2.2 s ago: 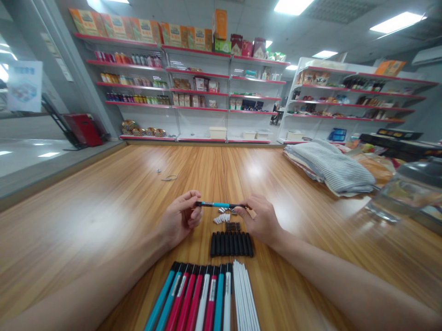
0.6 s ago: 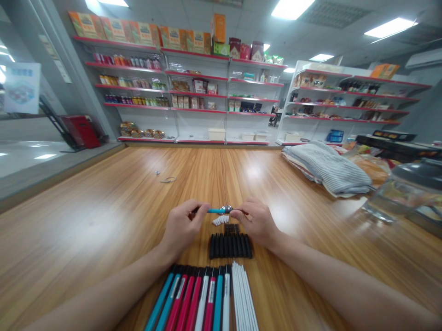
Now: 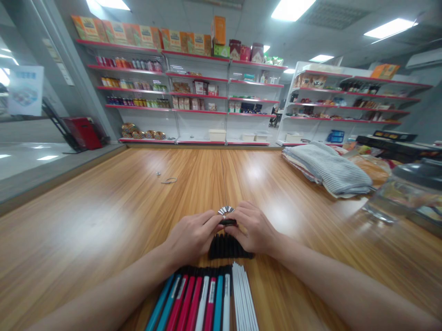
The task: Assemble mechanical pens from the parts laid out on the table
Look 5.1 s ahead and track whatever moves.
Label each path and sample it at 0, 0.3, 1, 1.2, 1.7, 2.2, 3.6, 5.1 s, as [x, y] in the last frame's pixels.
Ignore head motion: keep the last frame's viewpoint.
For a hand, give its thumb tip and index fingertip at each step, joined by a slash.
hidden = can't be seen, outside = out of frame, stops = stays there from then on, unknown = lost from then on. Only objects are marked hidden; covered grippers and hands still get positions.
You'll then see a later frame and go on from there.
teal pen with black grip: [220, 222] [220, 224] [203, 205] [209, 217] [210, 219] [210, 220] [201, 207] [208, 214]
left hand: [220, 230]/[227, 225] [219, 232]/[224, 227] [207, 208]/[208, 213] [214, 218]/[216, 223] [214, 221]/[217, 226] [215, 221]/[215, 226] [207, 211]/[208, 209] [213, 215]/[220, 212]
right hand: [228, 227]/[228, 222] [227, 226]/[233, 229] [240, 210]/[238, 211] [240, 213]/[237, 214] [241, 214]/[237, 214] [240, 216]/[236, 215] [240, 216]/[237, 217] [239, 217]/[239, 219]

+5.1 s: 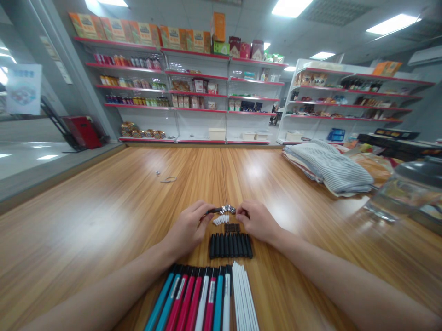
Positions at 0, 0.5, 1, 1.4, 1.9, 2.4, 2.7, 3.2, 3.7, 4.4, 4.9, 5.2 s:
teal pen with black grip: [207, 213] [210, 214] [211, 216] [212, 216] [209, 217] [208, 218] [208, 218] [208, 217] [209, 219] [213, 222] stops
silver cone pen tip: [235, 211] [235, 212] [234, 212] [233, 213] [231, 220] [228, 221] [227, 219] [226, 220] hidden hidden hidden hidden
left hand: [212, 215]/[220, 212] [213, 218]/[220, 215] [213, 218]/[219, 216] [213, 219]/[220, 215] [215, 222]/[224, 216] [211, 223]/[225, 218] [208, 224]/[225, 214] [213, 224]/[225, 214] [215, 224]/[224, 218] [217, 226]/[222, 222] [218, 228]/[225, 221] [216, 227]/[222, 224]
right hand: [239, 216]/[239, 218] [240, 216]/[243, 218] [241, 209]/[241, 211] [234, 213]/[236, 213] [228, 229]/[237, 224] [228, 228]/[235, 224] [231, 223]/[229, 221] [232, 224]/[229, 224] [232, 224]/[229, 223] [232, 225]/[227, 222] [232, 225]/[229, 224] [231, 226]/[229, 225]

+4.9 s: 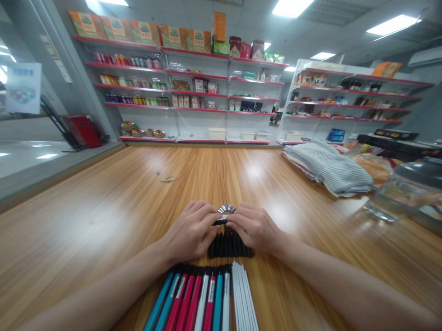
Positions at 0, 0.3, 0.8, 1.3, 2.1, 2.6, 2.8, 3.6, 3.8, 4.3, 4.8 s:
left hand: [217, 227]/[225, 220] [216, 226]/[221, 223] [215, 226]/[221, 221] [215, 225]/[219, 221] [216, 223]/[221, 218] [216, 223]/[222, 219] [216, 223]/[222, 219] [216, 223]/[224, 214] [217, 223]/[220, 220] [215, 220]/[216, 220] [212, 217]/[214, 219]
right hand: [232, 225]/[228, 223] [231, 225]/[229, 224] [232, 225]/[230, 224] [232, 225]/[231, 224] [234, 221]/[236, 224] [234, 223]/[236, 225] [234, 223]/[234, 223] [234, 221]/[237, 225] stops

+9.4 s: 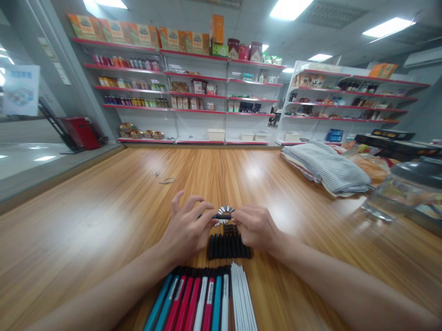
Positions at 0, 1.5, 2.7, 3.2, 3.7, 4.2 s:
teal pen with black grip: [213, 217] [238, 210] [254, 214] [242, 201] [219, 205] [185, 206]
silver cone pen tip: hidden hidden [261, 240] [226, 213] [191, 201] [188, 230]
left hand: [214, 218]/[218, 216] [221, 240]/[240, 233] [214, 232]/[233, 220] [221, 235]/[228, 209] [205, 208]/[209, 201] [187, 192]/[183, 180]
right hand: [236, 220]/[236, 226] [238, 211]/[241, 188] [250, 196]/[248, 186] [251, 195]/[254, 190] [235, 209]/[232, 212] [240, 201]/[234, 206]

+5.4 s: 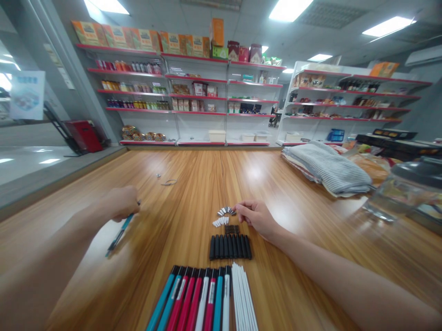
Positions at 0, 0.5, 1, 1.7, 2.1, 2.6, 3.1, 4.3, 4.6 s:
teal pen barrel: [162, 300] [162, 300] [162, 300] [162, 300] [162, 300] [160, 305] [149, 270] [220, 213] [218, 216]
silver cone pen tip: [108, 255] [102, 254] [96, 254] stops
right hand: [237, 206]/[234, 214] [237, 207]/[232, 212] [237, 206]/[233, 212] [241, 202]/[238, 208] [242, 201]/[236, 206] [240, 205]/[234, 210] [240, 206]/[235, 211] [232, 215]/[227, 212] [231, 221]/[227, 213]

